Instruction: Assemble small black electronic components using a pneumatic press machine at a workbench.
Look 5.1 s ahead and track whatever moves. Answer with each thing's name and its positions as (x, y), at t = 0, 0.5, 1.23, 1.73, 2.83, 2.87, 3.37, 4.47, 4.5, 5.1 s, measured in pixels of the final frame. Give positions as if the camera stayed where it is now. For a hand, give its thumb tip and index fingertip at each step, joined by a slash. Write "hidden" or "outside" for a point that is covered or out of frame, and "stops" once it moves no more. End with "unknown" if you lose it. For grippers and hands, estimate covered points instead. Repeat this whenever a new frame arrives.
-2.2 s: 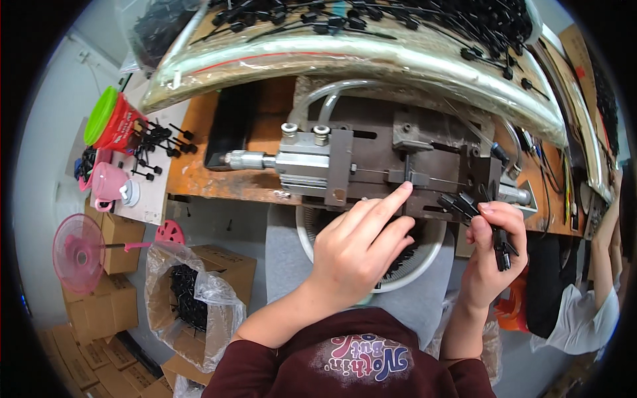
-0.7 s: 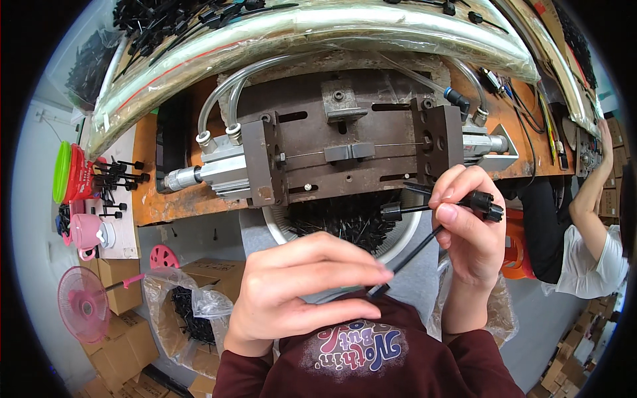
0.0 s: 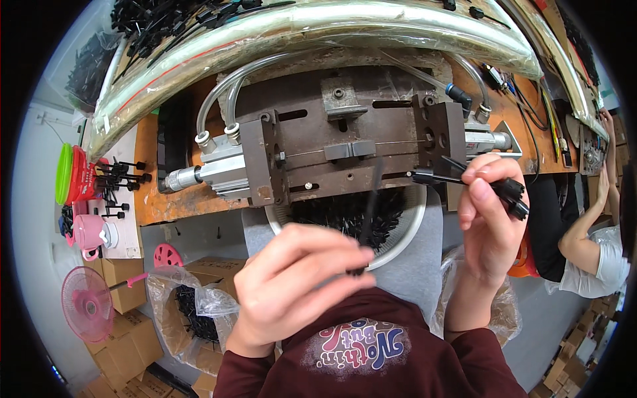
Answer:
bunch of black stemmed components: (484, 187) (477, 202) (434, 213) (424, 254) (448, 254) (447, 257) (420, 256) (390, 257) (389, 256) (432, 277)
black stemmed component: (368, 219) (351, 153) hidden hidden hidden hidden hidden hidden hidden hidden
black stemmed component: hidden hidden (420, 252) (410, 306) (371, 218) (370, 219) (351, 204) (322, 181) (321, 180) (355, 155)
left hand: (370, 282)/(361, 252) (356, 212)/(354, 191) (363, 275)/(392, 268) (374, 321)/(403, 314) (351, 247)/(369, 235) (351, 248)/(369, 235) (332, 234)/(347, 220) (314, 211)/(322, 193) (315, 209)/(321, 192) (351, 212)/(358, 191)
right hand: (472, 188)/(481, 173) (479, 194)/(470, 190) (430, 217)/(402, 222) (423, 257)/(389, 269) (425, 280)/(416, 263) (425, 283)/(416, 266) (399, 277)/(397, 260) (369, 267)/(373, 254) (369, 267)/(373, 253) (392, 271)/(402, 258)

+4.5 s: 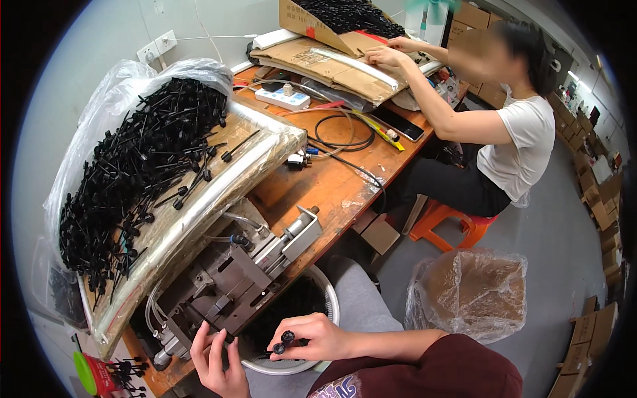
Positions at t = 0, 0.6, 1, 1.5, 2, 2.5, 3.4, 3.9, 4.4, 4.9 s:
bunch of black stemmed components: (286, 343) (309, 341) (309, 332) (286, 337) (277, 326) (262, 310) (222, 302) hidden hidden hidden
black stemmed component: (216, 327) (221, 306) (218, 306) (224, 313) hidden hidden hidden hidden hidden hidden
black stemmed component: hidden hidden hidden (273, 341) (225, 304) (225, 301) hidden hidden hidden hidden
left hand: (231, 342)/(221, 333) (250, 333)/(240, 321) (251, 331)/(240, 320) (283, 358)/(261, 344) (253, 334)/(241, 323) (250, 331)/(240, 321) (305, 363)/(303, 353) (316, 357)/(303, 338) (321, 357)/(314, 345) (312, 356)/(308, 346)
right hand: (276, 356)/(273, 348) (289, 351)/(279, 343) (292, 343)/(283, 333) (278, 330)/(262, 321) (268, 337)/(254, 306) (275, 345)/(262, 327) (258, 333)/(242, 324) outside (408, 343)/outside (173, 216)/(163, 207)

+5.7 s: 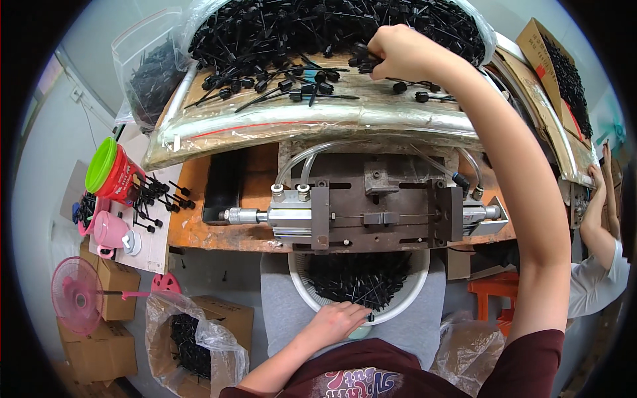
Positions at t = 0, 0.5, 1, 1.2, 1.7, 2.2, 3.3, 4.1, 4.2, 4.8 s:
bunch of black stemmed components: (366, 60) (441, 105) (397, 289) (405, 266) (456, 265) (459, 279) (426, 274) (462, 265) (467, 255) (452, 239)
black stemmed component: hidden hidden (377, 286) (365, 283) (368, 237) (380, 216) hidden hidden hidden hidden
black stemmed component: hidden hidden hidden hidden hidden hidden (427, 293) (450, 293) (443, 290) (380, 219)
left hand: (363, 322)/(368, 312) (378, 304)/(380, 280) (370, 290)/(374, 272) (357, 303)/(350, 274) (371, 290)/(374, 266) (381, 263)/(383, 247) (368, 269)/(374, 253) (377, 270)/(384, 247) (402, 308)/(414, 269) (377, 270)/(382, 252)
right hand: (382, 72)/(385, 61) (418, 117)/(418, 111) (395, 292)/(391, 278) (401, 278)/(399, 268) (425, 272)/(430, 258) (433, 274)/(444, 264) (410, 273)/(417, 258) (440, 275)/(443, 259) (441, 273)/(443, 254) (456, 260)/(458, 246)

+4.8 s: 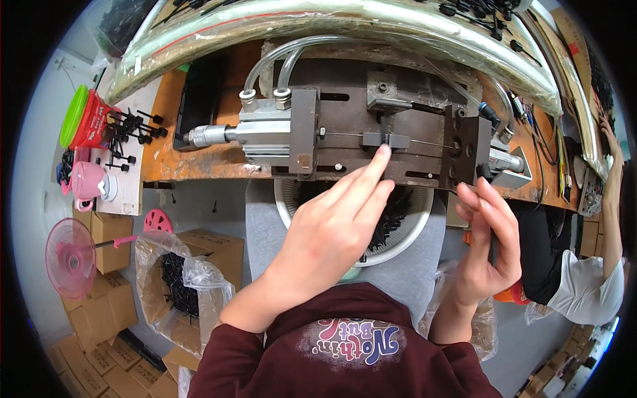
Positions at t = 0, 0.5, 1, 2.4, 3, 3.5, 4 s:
bunch of black stemmed components: (481, 185) (454, 235) (442, 223) (391, 154) (385, 139) (391, 155) hidden
left hand: (377, 208)/(384, 185) (372, 200)/(379, 181) (385, 225)/(388, 195) (387, 223)/(397, 196) (383, 201)/(384, 182) (392, 221)/(390, 203) (341, 254)/(344, 233)
right hand: (476, 212)/(483, 195) (442, 232)/(457, 236) (436, 214)/(449, 221) (430, 229)/(432, 207) (419, 241)/(424, 232) (389, 306)/(389, 302) (389, 324)/(388, 310)

